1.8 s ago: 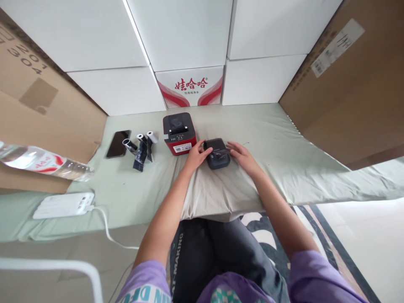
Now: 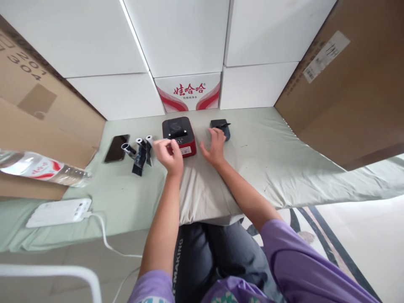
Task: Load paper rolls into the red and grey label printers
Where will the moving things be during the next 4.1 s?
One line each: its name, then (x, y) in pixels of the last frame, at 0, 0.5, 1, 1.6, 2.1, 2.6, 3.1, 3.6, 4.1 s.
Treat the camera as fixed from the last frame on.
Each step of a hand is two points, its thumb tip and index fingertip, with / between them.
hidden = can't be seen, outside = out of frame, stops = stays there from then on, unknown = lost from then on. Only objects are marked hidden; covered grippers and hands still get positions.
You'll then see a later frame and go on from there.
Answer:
red and black label printer: (180, 137) (179, 138) (181, 137) (191, 137) stops
left hand: (172, 141)/(172, 144) (164, 140)/(163, 135) (168, 138)/(169, 136) (177, 135)/(179, 132) (178, 137)/(179, 132) (179, 140)/(178, 132) (175, 137)/(178, 132) (189, 133)/(193, 134) unknown
right hand: (201, 143)/(204, 128) (191, 152)/(192, 134) (186, 154)/(194, 131) (191, 151)/(204, 126) stops

